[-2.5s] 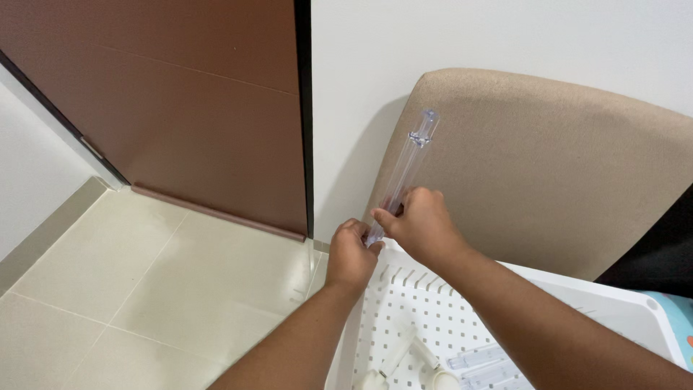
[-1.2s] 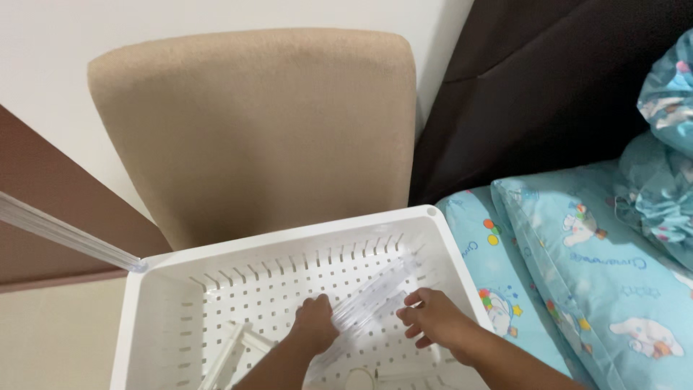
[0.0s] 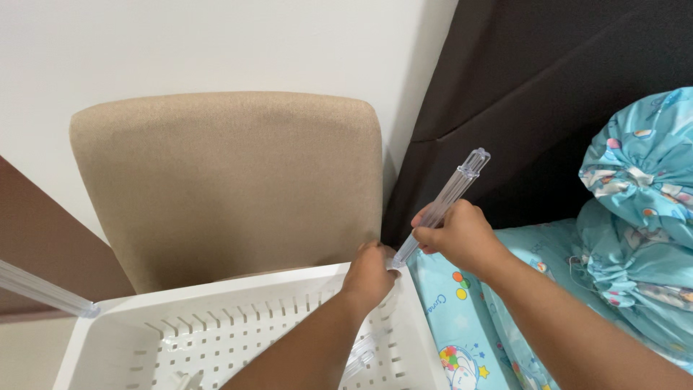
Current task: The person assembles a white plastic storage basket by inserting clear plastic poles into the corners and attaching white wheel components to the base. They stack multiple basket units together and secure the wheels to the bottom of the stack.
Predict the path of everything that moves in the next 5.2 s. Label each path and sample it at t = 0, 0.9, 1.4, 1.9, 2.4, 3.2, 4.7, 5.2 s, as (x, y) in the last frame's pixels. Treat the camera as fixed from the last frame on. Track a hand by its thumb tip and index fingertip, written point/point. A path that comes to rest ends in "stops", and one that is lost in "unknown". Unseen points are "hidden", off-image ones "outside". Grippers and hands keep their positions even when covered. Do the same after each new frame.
clear plastic pole: hidden hidden (335, 364) (338, 365) (240, 353) outside outside outside
left hand: (395, 275)/(395, 254) (396, 268)/(397, 256) (365, 281)/(364, 270) outside/(308, 370) outside/(214, 377) outside outside outside
right hand: (421, 235)/(419, 227) (414, 232)/(413, 229) (390, 292)/(415, 269) (367, 380)/(375, 376) (225, 357)/(236, 355) outside outside outside

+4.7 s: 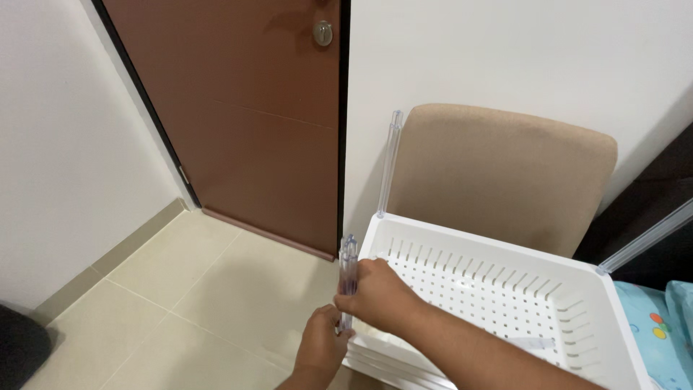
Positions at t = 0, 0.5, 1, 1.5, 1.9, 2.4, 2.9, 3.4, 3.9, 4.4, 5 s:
clear plastic pole: (346, 282) (351, 278) (346, 357) stops
clear plastic pole: (525, 343) (525, 343) (525, 343) (511, 355) outside outside outside outside outside outside outside
left hand: (350, 333)/(341, 325) (346, 328)/(340, 323) (371, 376)/(352, 340) (465, 360)/(461, 351) (581, 383)/(597, 382) outside outside outside outside outside outside
right hand: (339, 300)/(346, 295) (343, 296)/(357, 298) (437, 361)/(456, 323) outside outside/(636, 387) outside outside outside outside outside outside

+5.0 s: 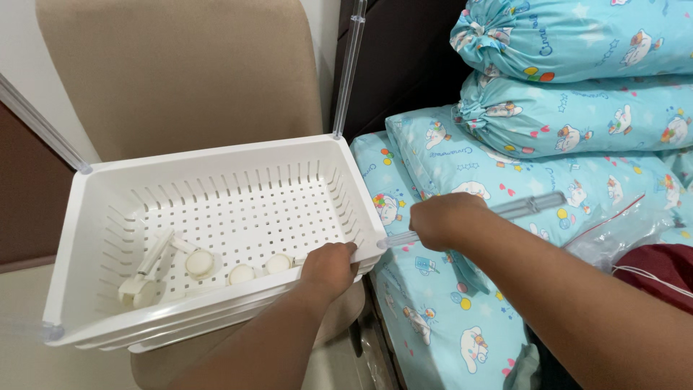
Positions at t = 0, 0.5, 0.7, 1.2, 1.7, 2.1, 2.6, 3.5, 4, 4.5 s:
clear plastic pole: (473, 220) (422, 183) (413, 204) (413, 197) (405, 200) stops
bunch of white caster wheels: (162, 271) (162, 271) (162, 271) (162, 271) (162, 271) (162, 271) (202, 260) (211, 262) (251, 256) (245, 199)
white caster wheel with stem: (285, 263) (285, 263) (285, 263) (285, 263) (285, 263) (285, 263) (304, 264) (275, 221) (288, 229) (274, 188)
left hand: (354, 264)/(351, 259) (400, 239)/(396, 233) (398, 243)/(392, 229) (358, 255)/(358, 252) (364, 265)/(359, 254) (242, 255)/(234, 243) (201, 277)/(187, 272) (219, 256)/(208, 262) (234, 283)/(233, 263) (256, 189)/(269, 197)
right hand: (439, 235)/(415, 235) (367, 217)/(356, 203) (390, 167)/(395, 117) (413, 173)/(427, 161) (407, 183)/(474, 119) (325, 267)/(322, 262) (325, 266)/(326, 254) (275, 240)/(287, 219) (286, 240)/(289, 235) (251, 183)/(250, 195)

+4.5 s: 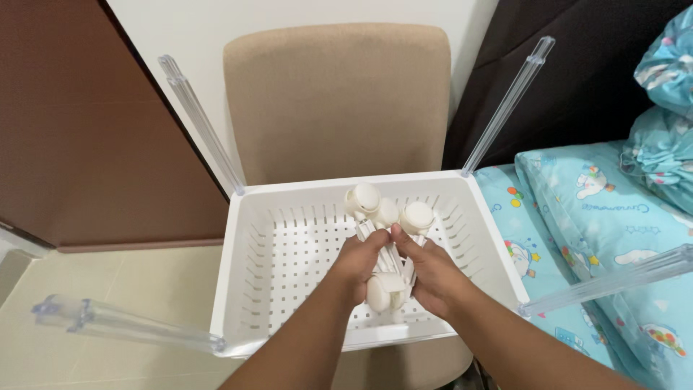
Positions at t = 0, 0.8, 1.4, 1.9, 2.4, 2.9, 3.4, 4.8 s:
white perforated plastic basket: (363, 260) (363, 260) (363, 260) (363, 260) (363, 260) (356, 267) (363, 291) (358, 300)
clear plastic pole: (202, 125) (202, 125) (202, 125) (202, 125) (202, 125) (197, 113) (189, 108) (186, 167)
clear plastic pole: (507, 106) (507, 106) (507, 106) (507, 106) (507, 106) (500, 101) (496, 92) hidden
clear plastic pole: (128, 326) (128, 326) (128, 326) (128, 326) (128, 326) (97, 273) outside hidden
clear plastic pole: (612, 282) (612, 282) (612, 282) (612, 282) (612, 282) (633, 235) outside (581, 141)
bunch of white caster wheels: (381, 244) (656, 296) hidden outside (575, 270) (594, 228) outside (480, 248)
white caster wheel with stem: (414, 236) (574, 160) (679, 232) hidden hidden hidden hidden hidden
left hand: (388, 232)/(394, 238) (534, 160)/(518, 164) (429, 201)/(467, 222) (197, 315)/(190, 308) (225, 325)/(225, 308) (214, 311)/(209, 305) (131, 253)/(136, 256) (156, 238)/(137, 236)
right hand: (394, 230)/(380, 237) (479, 253)/(487, 151) (522, 352)/(502, 194) (575, 306)/(621, 232) (543, 295)/(558, 265) (556, 257)/(576, 225) (595, 64)/outside (441, 265)/(437, 174)

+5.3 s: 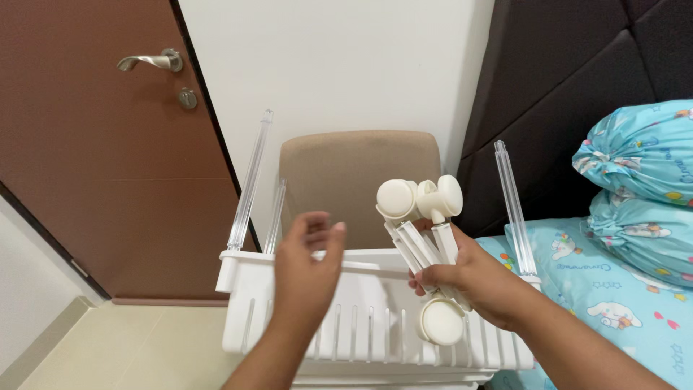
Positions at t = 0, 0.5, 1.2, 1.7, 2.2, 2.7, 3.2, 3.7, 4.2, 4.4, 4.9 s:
white perforated plastic basket: (374, 303) (366, 308) (369, 308) (355, 316) (362, 314) (357, 307) (358, 309) (356, 317) stops
clear plastic pole: (275, 220) (280, 221) (286, 221) (299, 219) (315, 217) (312, 218) (309, 219) (308, 220) (311, 213) (311, 216) (302, 218)
clear plastic pole: hidden hidden (454, 225) (457, 220) (458, 216) (460, 213) (457, 211) (455, 214) (456, 213) (457, 214) (451, 211)
clear plastic pole: (250, 181) (265, 187) (267, 193) (293, 184) (315, 180) (312, 181) (308, 181) (304, 184) (309, 180) (307, 185) (297, 185)
clear plastic pole: (514, 209) (507, 203) (513, 197) (506, 198) (514, 207) (511, 201) (511, 198) (506, 202) stops
bunch of white caster wheels: (422, 251) (442, 262) (425, 286) (502, 231) (497, 258) (494, 255) (495, 257) (494, 263) stops
white caster wheel with stem: (442, 219) (479, 231) (543, 250) (605, 325) outside (548, 381) (545, 381) (540, 374) (534, 376) (537, 375) (534, 366)
left hand: (343, 228)/(325, 219) (456, 227)/(463, 245) (459, 273)/(448, 275) (494, 257)/(485, 251) (485, 285)/(478, 263) (489, 286)/(482, 269) (489, 287)/(490, 269) (478, 286)/(477, 277) (478, 287)/(479, 276) (474, 285)/(477, 277) (474, 283)/(478, 276)
right hand: (418, 278)/(410, 236) (449, 272)/(442, 244) (517, 290)/(535, 264) (668, 309)/(602, 313) (558, 358)/(576, 383) (543, 347)/(542, 361) (543, 337)/(527, 347) (541, 325)/(523, 326) (535, 325)/(524, 326) (539, 324)/(525, 324) (535, 315)/(528, 314)

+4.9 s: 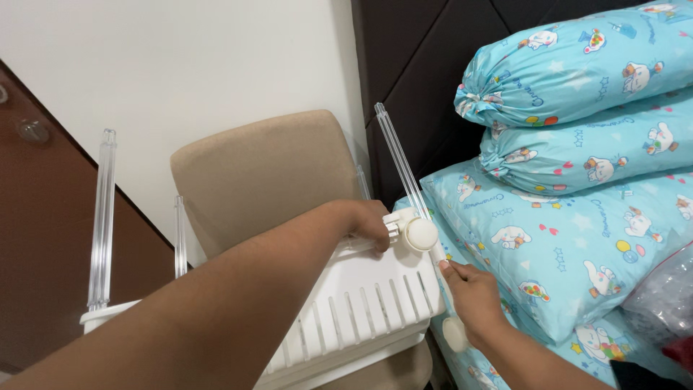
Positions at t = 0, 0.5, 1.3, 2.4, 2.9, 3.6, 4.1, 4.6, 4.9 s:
white perforated plastic basket: (271, 320) (275, 309) (292, 319) (259, 338) (256, 334) (129, 358) (134, 342) (140, 317) (130, 313)
clear plastic pole: (180, 241) (186, 237) (184, 232) (95, 268) (113, 226) (31, 258) (63, 245) (61, 216) (51, 207)
clear plastic pole: (363, 185) (367, 187) (370, 206) (288, 220) (254, 215) (135, 253) (140, 253) hidden hidden
clear plastic pole: (103, 219) (116, 209) (121, 213) (68, 236) (165, 214) (60, 211) (100, 201) (93, 152) (83, 137)
clear plastic pole: (404, 165) (409, 168) (415, 171) (354, 197) (323, 202) (166, 255) (158, 251) (161, 256) (149, 258)
bunch of white caster wheels: (392, 230) (398, 231) (350, 187) (199, 282) (4, 348) (69, 314) (111, 306) (129, 254) (123, 240)
white caster wheel with stem: (452, 312) (455, 316) (458, 320) (396, 343) (350, 350) outside (160, 381) outside outside
white caster wheel with stem: hidden hidden hidden hidden hidden (97, 324) (162, 364) outside (98, 375)
left hand: (378, 254)/(386, 245) (384, 257)/(390, 245) (357, 208)/(359, 207) (189, 317)/(197, 306) (15, 349)/(52, 327) (75, 343)/(101, 323) (112, 323)/(131, 311) (128, 262)/(154, 240) (121, 247)/(147, 226)
right hand: (444, 266)/(442, 266) (443, 273)/(435, 283) (437, 270)/(438, 279) (307, 310)/(286, 257) (250, 305)/(245, 302) (50, 351)/(103, 293) (151, 360)/(183, 363) (98, 383)/(148, 349) (80, 350)/(130, 319)

